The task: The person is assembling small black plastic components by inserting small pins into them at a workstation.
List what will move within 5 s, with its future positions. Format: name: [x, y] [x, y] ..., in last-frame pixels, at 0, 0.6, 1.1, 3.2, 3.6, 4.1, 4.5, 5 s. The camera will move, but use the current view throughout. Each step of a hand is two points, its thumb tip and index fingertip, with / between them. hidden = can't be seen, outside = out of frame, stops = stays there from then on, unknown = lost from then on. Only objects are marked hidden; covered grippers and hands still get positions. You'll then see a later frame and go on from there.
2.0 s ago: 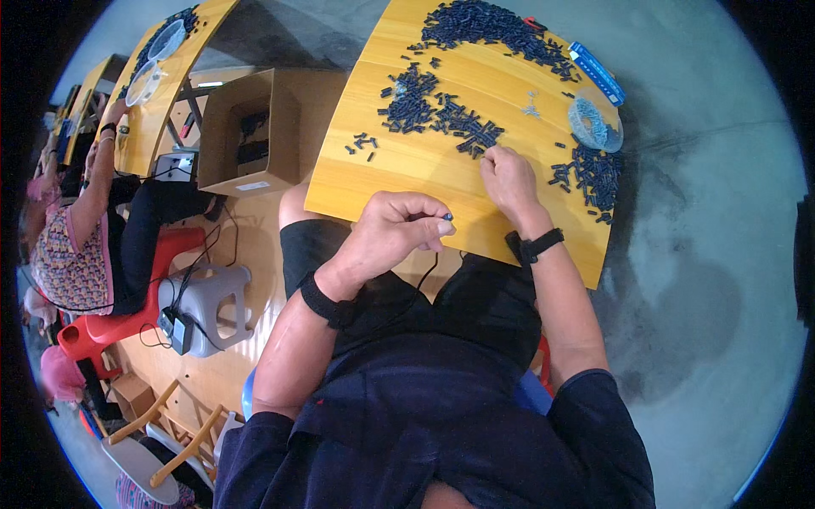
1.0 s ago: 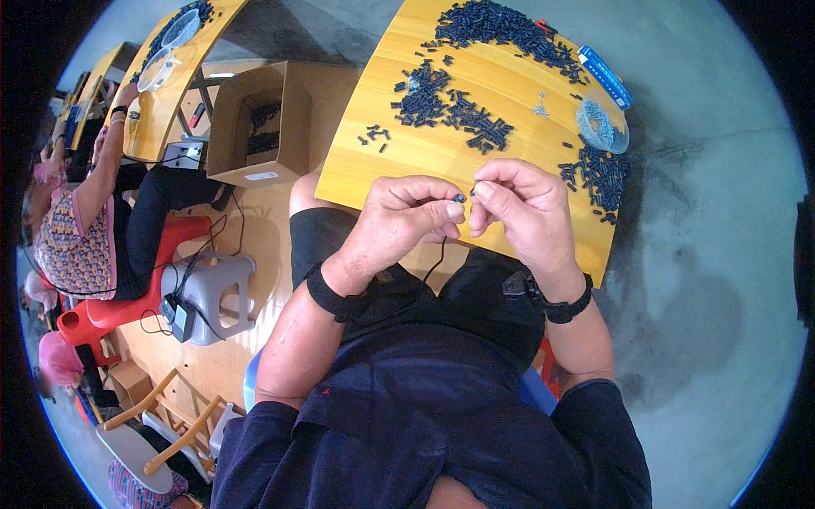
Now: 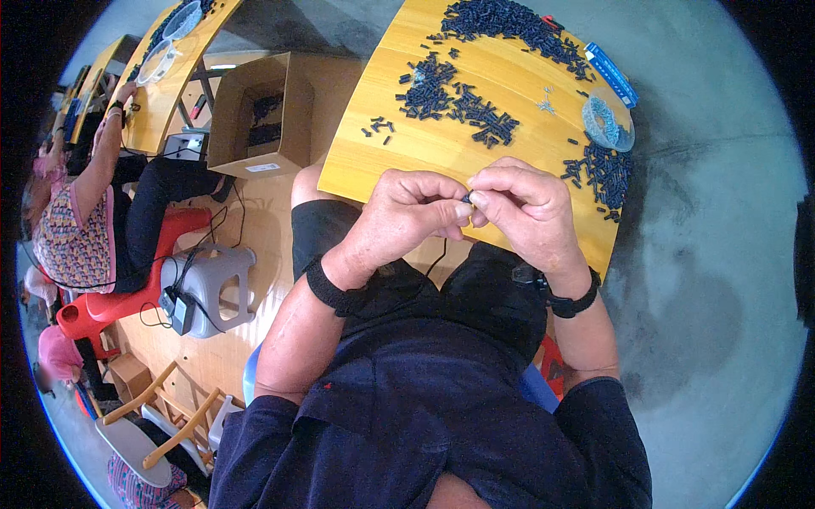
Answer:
small black plastic sleeve: [466, 200] [472, 201] [472, 206] [474, 201] [477, 210] [489, 215] [493, 226] hidden
small black plastic pin: [473, 195] [477, 199] hidden [479, 199] [481, 210] hidden hidden hidden
left hand: [466, 208]/[470, 208] [471, 211]/[476, 209] [474, 215]/[478, 215] [472, 211]/[474, 209] [479, 220]/[481, 218] [489, 219]/[490, 222] [496, 238]/[492, 243] [493, 236]/[493, 237]
right hand: [481, 196]/[473, 188] [486, 187]/[480, 188] [480, 202]/[475, 198] [490, 188]/[482, 195] [493, 199]/[481, 205] [494, 195]/[488, 246] [499, 205]/[496, 261] [493, 207]/[502, 263]

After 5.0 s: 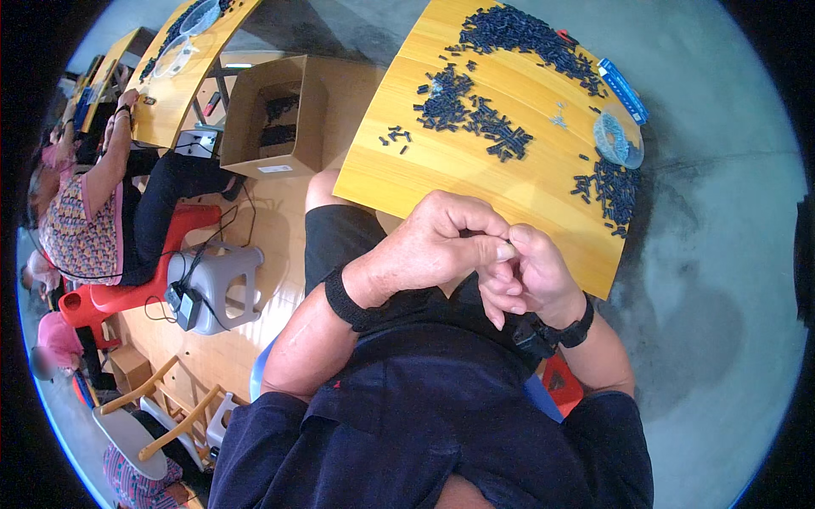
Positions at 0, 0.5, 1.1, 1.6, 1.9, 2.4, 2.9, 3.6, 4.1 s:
small black plastic sleeve: hidden hidden [487, 219] [483, 226] [548, 201] hidden hidden hidden hidden
small black plastic sleeve: hidden hidden hidden hidden hidden hidden [492, 149] [491, 154] [470, 191]
left hand: [507, 250]/[507, 251] [492, 240]/[500, 236] [482, 227]/[486, 226] [483, 235]/[490, 228] [462, 220]/[462, 207] [431, 196]/[431, 195] [428, 190]/[430, 191] [429, 191]/[429, 193] [457, 190]/[462, 194]
right hand: [508, 222]/[514, 276] [495, 215]/[498, 259] [506, 195]/[489, 251] [490, 208]/[482, 250] [535, 197]/[548, 215] [535, 162]/[537, 160] [499, 151]/[498, 148] [492, 154]/[495, 154] [481, 193]/[483, 189]

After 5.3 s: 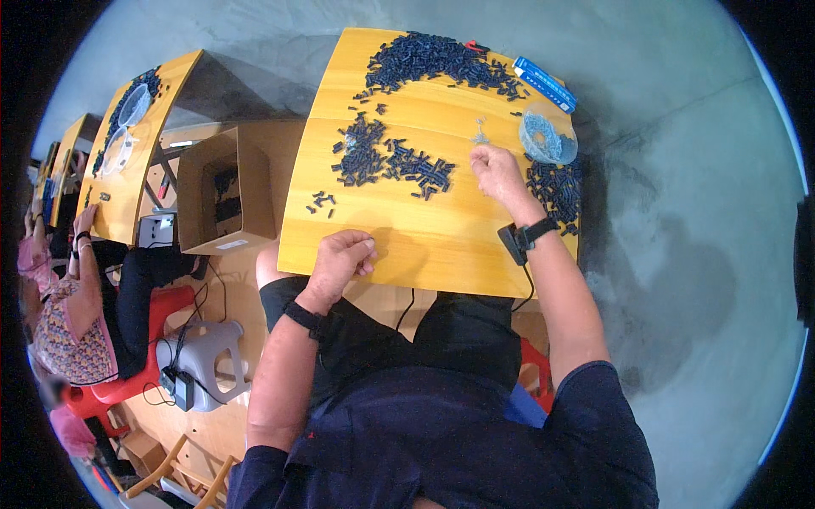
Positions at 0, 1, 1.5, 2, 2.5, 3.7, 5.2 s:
small black plastic sleeve: hidden hidden [388, 238] [400, 260] [404, 272] [401, 274] [386, 264]
tiny light blue insert: hidden hidden [469, 185] [410, 261] [407, 274] [400, 281] [385, 263]
left hand: [371, 242]/[373, 243] [371, 244]/[373, 245] [382, 245]/[388, 241] [394, 270]/[400, 262] [398, 278]/[407, 272] [404, 285]/[409, 278] [380, 272]/[387, 266]
right hand: [474, 162]/[472, 158] [474, 150]/[476, 151] [466, 185]/[459, 185] [420, 262]/[415, 263] [417, 272]/[410, 277] [410, 287]/[408, 284] [421, 195]/[420, 191]

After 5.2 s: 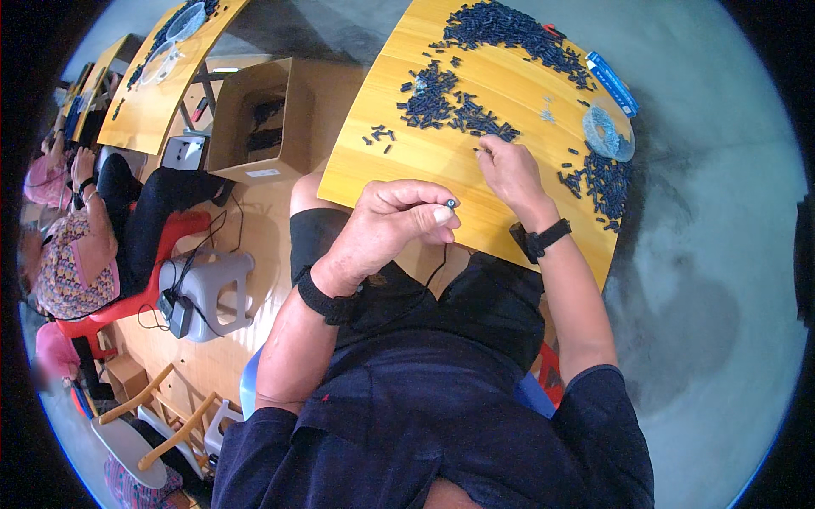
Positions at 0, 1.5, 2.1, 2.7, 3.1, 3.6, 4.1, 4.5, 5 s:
small black plastic sleeve: [451, 204] [466, 190] [471, 204] [459, 180] [460, 175] [446, 165] stops
small black plastic pin: [478, 149] [477, 188] [481, 202] [469, 175] [467, 169] [459, 169] [452, 174] stops
left hand: [444, 210]/[451, 207] [457, 201]/[465, 197] [464, 211]/[471, 209] [451, 183]/[460, 178] [453, 187]/[463, 179] [438, 170]/[457, 167] [437, 169]/[458, 168] [440, 177]/[457, 169] [436, 171]/[450, 172]
right hand: [484, 152]/[483, 148] [491, 176]/[481, 188] [494, 188]/[486, 201] [483, 163]/[476, 176] [480, 156]/[473, 167] [479, 155]/[465, 166] [466, 166]/[458, 177] [459, 171]/[455, 181] [455, 167]/[451, 178]

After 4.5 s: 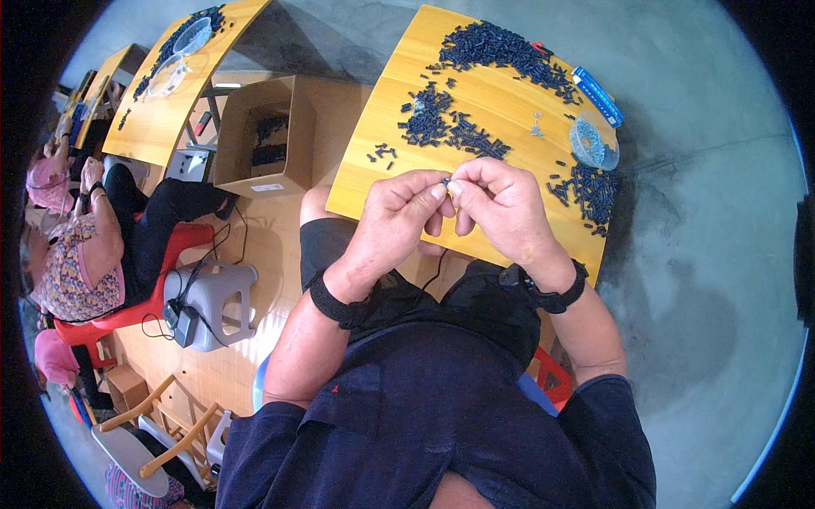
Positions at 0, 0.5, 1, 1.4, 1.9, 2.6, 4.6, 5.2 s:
small black plastic sleeve: [444, 182] [442, 179] [438, 181] [447, 193] [450, 201] [451, 205] [469, 208] [469, 200]
small black plastic pin: [449, 187] [447, 185] [444, 184] [462, 188] [459, 196] [459, 200] [473, 206] [474, 196]
left hand: [440, 190]/[455, 183] [437, 185]/[449, 186] [434, 191]/[443, 184] [445, 204]/[448, 194] [447, 212]/[452, 201] [447, 217]/[454, 206] [469, 215]/[471, 216] [470, 208]/[473, 206]
right hand: [457, 184]/[454, 194] [453, 182]/[450, 192] [454, 184]/[449, 192] [476, 178]/[469, 188] [471, 184]/[466, 195] [469, 188]/[464, 198] [481, 187]/[478, 202] [483, 177]/[480, 191]

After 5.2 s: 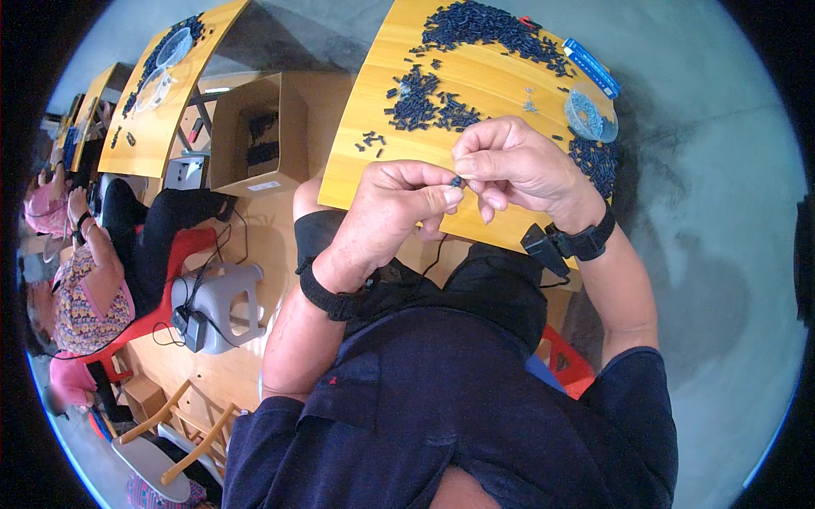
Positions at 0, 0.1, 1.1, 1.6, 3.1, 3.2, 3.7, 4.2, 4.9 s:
small black plastic sleeve: [456, 182] [455, 180] [452, 175] [459, 184] [454, 186] [456, 184] [463, 183] [459, 199] [458, 201]
left hand: [457, 190]/[461, 188] [454, 188]/[458, 185] [454, 183]/[458, 177] [459, 191]/[464, 193] [457, 196]/[466, 187] [458, 194]/[466, 188] [467, 196]/[474, 183] [460, 213]/[471, 200] [460, 218]/[470, 211]
right hand: [466, 158]/[465, 172] [463, 160]/[463, 173] [461, 158]/[465, 179] [463, 166]/[459, 209] [462, 167]/[452, 216] [465, 165]/[450, 217] [468, 160]/[461, 221] [458, 171]/[465, 231] [471, 178]/[451, 230]

